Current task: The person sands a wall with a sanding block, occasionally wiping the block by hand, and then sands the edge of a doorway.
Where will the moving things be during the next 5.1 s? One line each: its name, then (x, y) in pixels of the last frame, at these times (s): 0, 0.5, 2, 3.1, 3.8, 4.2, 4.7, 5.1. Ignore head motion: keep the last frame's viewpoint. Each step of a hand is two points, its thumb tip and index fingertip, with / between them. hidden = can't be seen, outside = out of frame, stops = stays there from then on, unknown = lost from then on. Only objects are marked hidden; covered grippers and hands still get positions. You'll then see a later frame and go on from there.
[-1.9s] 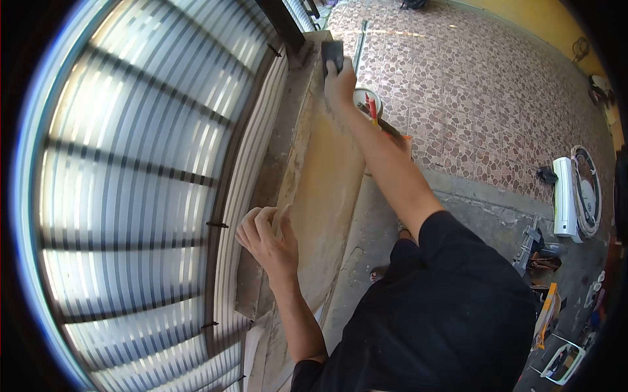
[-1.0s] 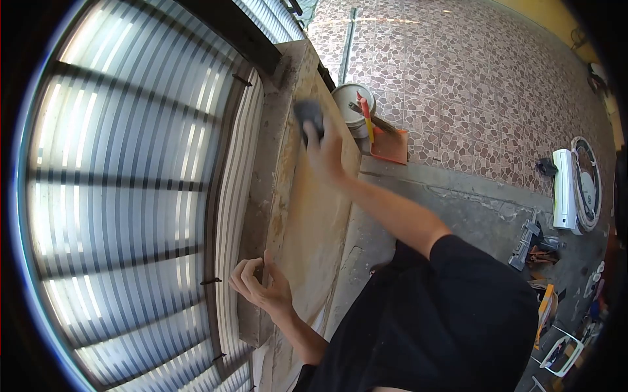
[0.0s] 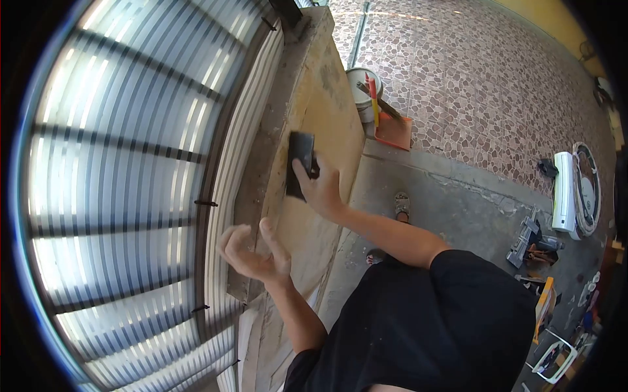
dark rectangular sanding block: (300, 163) (293, 184) (302, 144) (272, 280) (267, 278) (270, 286) stops
left hand: (261, 221)/(248, 229) (254, 302)/(247, 316) (257, 299)/(255, 305) (265, 308)/(249, 298) (253, 311)/(259, 299) (242, 312)/(252, 295) (236, 316)/(252, 298) (236, 316)/(252, 297)
right hand: (297, 160)/(304, 158) (291, 169)/(298, 165) (301, 136)/(306, 134) (267, 279)/(276, 275) (263, 287)/(275, 282) (265, 291)/(275, 286) stops

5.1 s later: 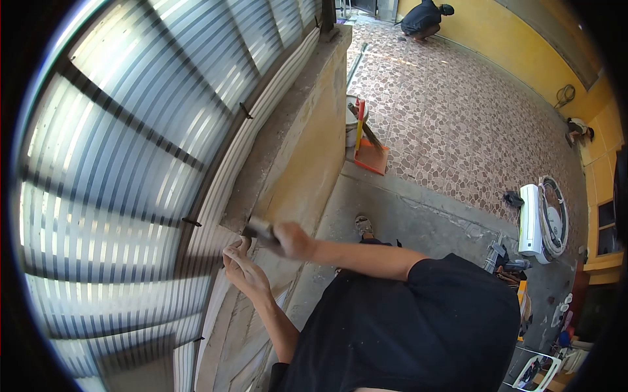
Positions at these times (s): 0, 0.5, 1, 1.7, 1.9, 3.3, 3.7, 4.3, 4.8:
dark rectangular sanding block: (263, 233) (274, 211) (282, 186) (262, 224) (262, 231) (270, 162) (277, 158) (276, 180) (282, 179)
left hand: (226, 248)/(243, 239) (229, 246)/(245, 237) (227, 252)/(246, 237) (217, 259)/(244, 238) (220, 260)/(245, 237) (236, 262)/(245, 238) (238, 258)/(247, 239) (239, 255)/(246, 236) (241, 252)/(247, 236)
right hand: (263, 238)/(271, 229) (268, 212)/(278, 207) (274, 186)/(286, 187) (258, 234)/(268, 229) (256, 234)/(270, 232) (271, 185)/(273, 179) (272, 183)/(281, 178) (271, 189)/(282, 189) (280, 172)/(292, 172)

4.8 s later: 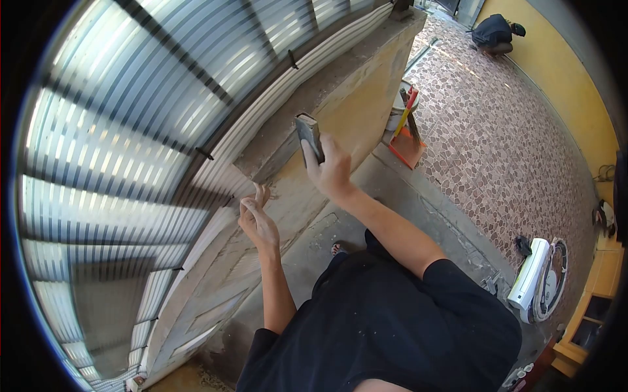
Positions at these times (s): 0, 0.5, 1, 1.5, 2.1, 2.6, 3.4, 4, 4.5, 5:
dark rectangular sanding block: (310, 137) (357, 78) (409, 37) (422, 29) (417, 39) (392, 52) (294, 158) (276, 171) (297, 146) (350, 90)
left hand: (245, 197)/(257, 183) (267, 189)/(257, 183) (281, 189)/(260, 185) (298, 164)/(261, 180) (292, 158)/(260, 182) (295, 153)/(258, 178) (277, 198)/(254, 188) (288, 242)/(271, 238) (305, 244)/(291, 234) (296, 219)/(274, 214)
right hand: (310, 130)/(323, 134) (352, 81)/(363, 88) (406, 33)/(409, 41) (421, 26)/(423, 33) (416, 34)/(418, 41) (389, 49)/(391, 52) (294, 158)/(306, 156) (278, 172)/(287, 165) (292, 154)/(303, 147) (347, 91)/(356, 90)

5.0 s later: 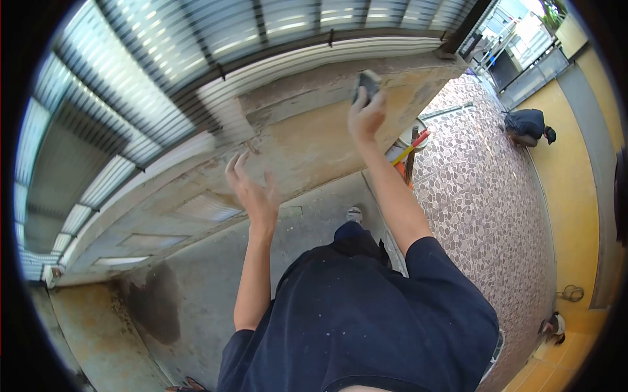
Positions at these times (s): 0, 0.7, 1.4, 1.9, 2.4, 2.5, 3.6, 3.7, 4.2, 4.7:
dark rectangular sanding block: (366, 88) (436, 80) (468, 74) (467, 79) (459, 80) (447, 80) (396, 105) (381, 107) (343, 116) (326, 122)
left hand: (264, 168)/(249, 153) (400, 72)/(400, 57) (413, 72)/(403, 55) (411, 75)/(397, 55) (406, 75)/(399, 56) (406, 75)/(399, 56) (404, 74)/(401, 58) (406, 75)/(399, 61) (319, 78)/(314, 80) (293, 156)/(287, 151)
right hand: (363, 87)/(371, 91) (435, 76)/(435, 82) (471, 70)/(468, 76) (470, 76)/(466, 83) (462, 75)/(460, 81) (453, 77)/(453, 82) (397, 100)/(398, 106) (383, 101)/(385, 106) (344, 112)/(350, 114) (329, 118)/(335, 120)

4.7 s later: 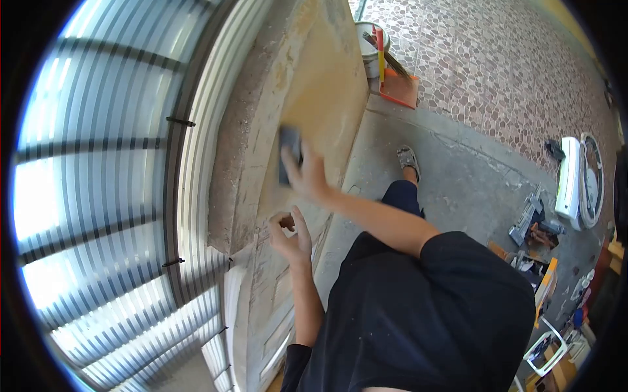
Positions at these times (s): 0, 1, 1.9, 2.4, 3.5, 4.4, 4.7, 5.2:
dark rectangular sanding block: (289, 155) (272, 191) (298, 153) (294, 153) (311, 130) (342, 53) (335, 72) (344, 60)
left hand: (301, 214)/(291, 217) (309, 221)/(311, 216) (296, 165)/(302, 161) (284, 167)/(287, 160) (301, 138)/(310, 144) (332, 58)/(338, 65) (325, 81)/(327, 86) (336, 66)/(341, 77)
right hand: (287, 150)/(295, 141) (269, 179)/(276, 155) (299, 140)/(293, 138) (318, 111)/(318, 111) (385, 48)/(374, 44) outside outside outside

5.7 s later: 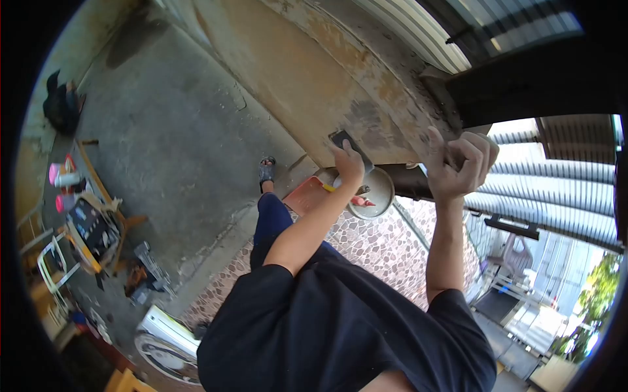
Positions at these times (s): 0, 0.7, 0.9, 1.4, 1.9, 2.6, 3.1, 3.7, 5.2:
dark rectangular sanding block: (351, 151) (343, 148) (320, 138) (330, 148) (332, 148) (348, 165) (344, 163) (323, 151) (320, 147)
left hand: (345, 140)/(334, 140) (338, 137)/(334, 146) (316, 129)/(315, 138) (328, 142)/(325, 147) (328, 142)/(323, 148) (344, 157)/(336, 160) (343, 157)/(332, 159) (320, 145)/(318, 152) (315, 141)/(314, 147)
right hand: (430, 127)/(454, 145) (442, 129)/(447, 140) (452, 131)/(452, 143) (468, 125)/(479, 132) (360, 197)/(362, 195) (363, 195)/(362, 192) (361, 200)/(356, 202) (369, 210)/(369, 220) (357, 192)/(354, 190)

